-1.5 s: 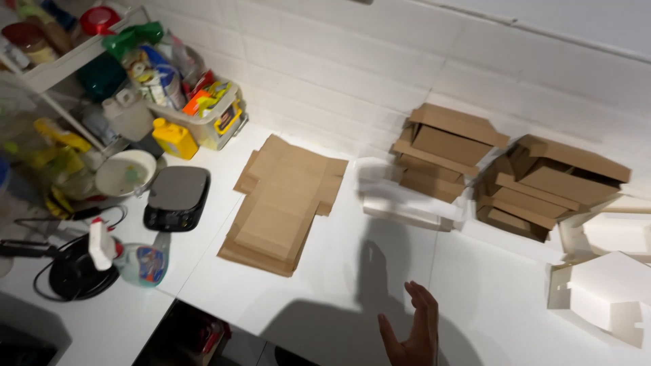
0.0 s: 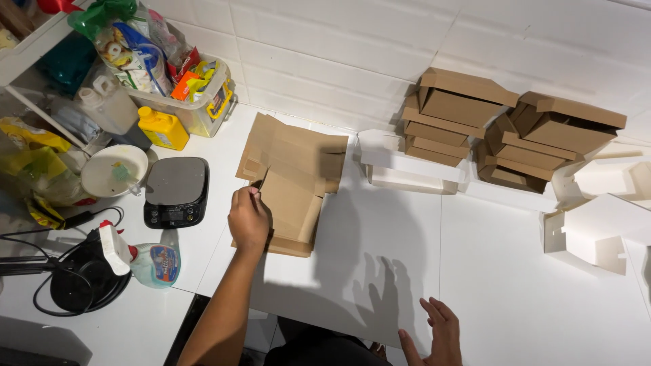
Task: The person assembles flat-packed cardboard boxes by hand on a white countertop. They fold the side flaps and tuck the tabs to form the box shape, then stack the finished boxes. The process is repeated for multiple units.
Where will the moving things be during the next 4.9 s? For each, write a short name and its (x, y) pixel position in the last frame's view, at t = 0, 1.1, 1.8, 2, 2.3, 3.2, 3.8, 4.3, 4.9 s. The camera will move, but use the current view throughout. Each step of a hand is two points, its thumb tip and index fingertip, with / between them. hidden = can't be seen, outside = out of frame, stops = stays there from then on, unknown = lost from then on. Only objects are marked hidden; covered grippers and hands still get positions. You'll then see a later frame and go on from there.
brown cardboard box blank: (290, 183) (449, 280) (464, 282) (492, 278) (537, 286) (486, 267) (530, 298) (485, 311) (465, 294)
left hand: (254, 197)/(256, 194) (394, 247)/(390, 220) (395, 296)/(394, 281) (395, 298)/(396, 277) (409, 297)/(405, 274) (423, 286)/(417, 276) (458, 292)/(448, 254) (463, 320)/(459, 292) (467, 338)/(471, 303)
right hand: (402, 334)/(424, 301) (504, 314)/(519, 292) (491, 331)/(493, 328) (545, 332)/(540, 334) (544, 353)/(550, 344) (467, 329)/(476, 321) (557, 349)/(548, 348) (523, 365)/(527, 365) (469, 313)/(485, 291)

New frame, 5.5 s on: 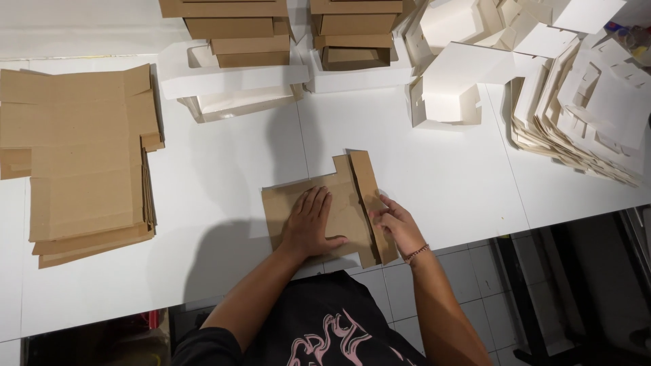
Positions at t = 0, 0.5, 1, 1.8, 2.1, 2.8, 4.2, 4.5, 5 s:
brown cardboard box blank: (334, 211) (339, 214) (303, 218) (315, 206) (332, 201) (258, 234) (223, 249) (211, 251) (297, 206)
left hand: (347, 241)/(329, 196) (332, 246)/(324, 199) (309, 234)/(298, 192) (308, 236)/(303, 196) (303, 244)/(291, 198) (295, 236)/(281, 187) (279, 233)/(262, 202) (280, 238)/(262, 215) (290, 241)/(276, 216)
right hand: (374, 222)/(385, 196) (387, 213)/(380, 199) (307, 219)/(323, 187) (372, 230)/(352, 212) (356, 216)/(341, 201) (291, 269)/(297, 219) (255, 230)/(249, 203) (240, 235)/(234, 203) (337, 214)/(328, 213)

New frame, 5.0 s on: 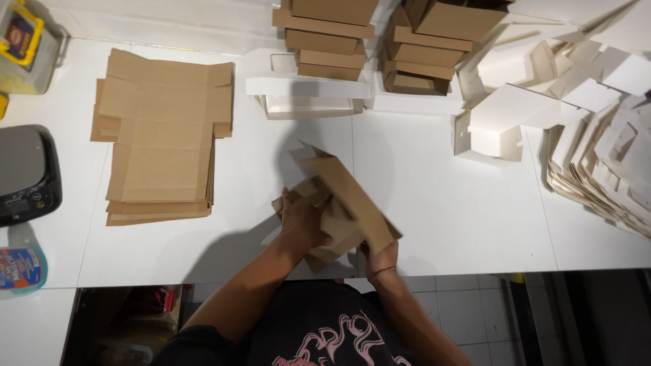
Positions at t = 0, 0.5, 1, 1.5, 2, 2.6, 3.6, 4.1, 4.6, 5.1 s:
brown cardboard box blank: (341, 208) (365, 198) (372, 194) (399, 215) (362, 199) (374, 192) (366, 197) (358, 201) (360, 209) (351, 239)
left hand: (332, 239)/(321, 214) (316, 227)/(291, 183) (305, 188)/(308, 192) (371, 193)/(374, 198) (388, 147)/(404, 110) (321, 236)/(314, 230) (329, 214)/(301, 204) (349, 234)/(332, 230) (326, 220)/(322, 244) (319, 237)/(317, 260)
right hand: (376, 222)/(367, 220) (408, 230)/(423, 230) (401, 226)/(427, 203) (424, 211)/(454, 181) (409, 226)/(405, 231) (386, 259)/(396, 252) (393, 241)/(412, 237) (378, 239)/(380, 241) (394, 243)/(392, 250) (385, 257)/(386, 266)

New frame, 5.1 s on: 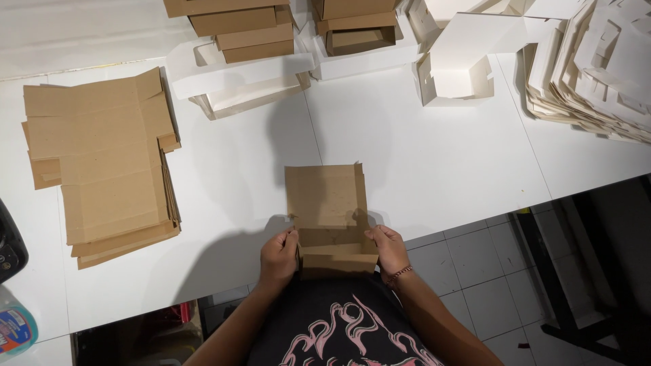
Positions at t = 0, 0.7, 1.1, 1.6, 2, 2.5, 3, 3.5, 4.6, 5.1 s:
brown cardboard box blank: (331, 224) (332, 225) (332, 223) (340, 240) (337, 228) (337, 224) (341, 250) (342, 261) (304, 184) outside
left hand: (295, 232)/(298, 255) (301, 231)/(286, 218) (302, 230)/(295, 209) (292, 224)/(301, 217) (297, 223)/(301, 204) (304, 219)/(303, 196) (257, 230)/(305, 225) (296, 244)/(316, 228) (266, 226)/(270, 171) outside
right hand: (372, 232)/(374, 240) (372, 231)/(368, 221) (373, 231)/(374, 225) (372, 226)/(375, 216) (379, 214)/(369, 211) (375, 210)/(371, 205) (387, 227)/(365, 223) (380, 246)/(357, 239) (333, 210)/(333, 172) outside

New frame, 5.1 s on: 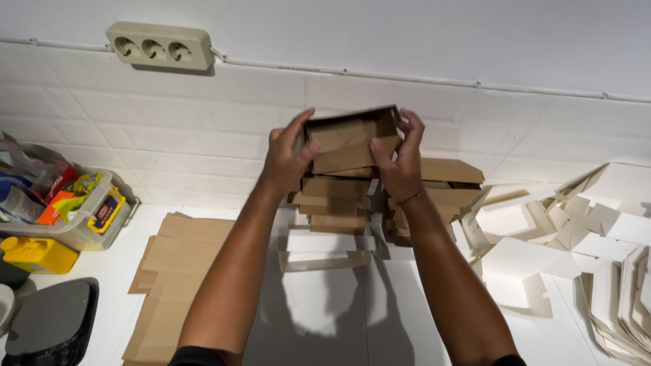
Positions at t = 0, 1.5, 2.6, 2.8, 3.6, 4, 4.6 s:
brown cardboard box blank: (352, 140) (345, 177) stops
brown cardboard box blank: (183, 280) (198, 286) outside outside outside outside outside
left hand: (322, 165)/(310, 129) (187, 344)/(136, 346) outside outside outside/(354, 364) outside outside
right hand: (376, 143)/(405, 113) outside outside outside outside outside outside

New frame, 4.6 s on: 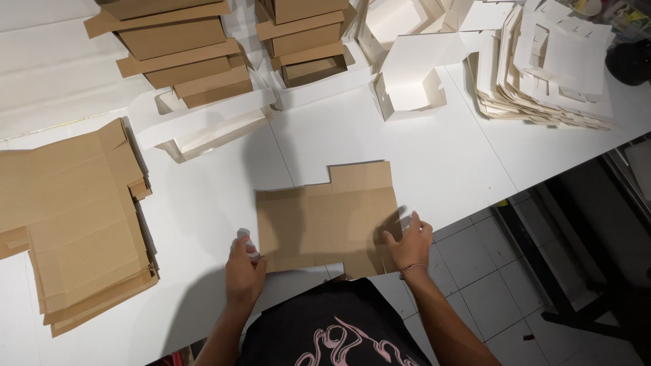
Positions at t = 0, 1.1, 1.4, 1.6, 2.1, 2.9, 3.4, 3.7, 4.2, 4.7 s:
brown cardboard box blank: (328, 222) (313, 207) (312, 207) (312, 205) (313, 208) (304, 214) (303, 212) (308, 217) (287, 222) (286, 224)
left hand: (260, 258)/(247, 237) (319, 271)/(310, 237) (315, 271)/(314, 233) (324, 268)/(314, 234) (328, 257)/(318, 216) (331, 266)/(318, 216) (331, 263)/(318, 215) (316, 252)/(308, 209) (284, 253)/(285, 218) (290, 239)/(281, 208)
right hand: (382, 234)/(409, 215) (363, 236)/(364, 223) (352, 242)/(357, 220) (362, 248)/(376, 229) (367, 248)/(393, 223) (317, 209)/(338, 182) (337, 266)/(348, 225) (344, 232)/(354, 208) (300, 227)/(306, 203) (298, 274)/(310, 223)

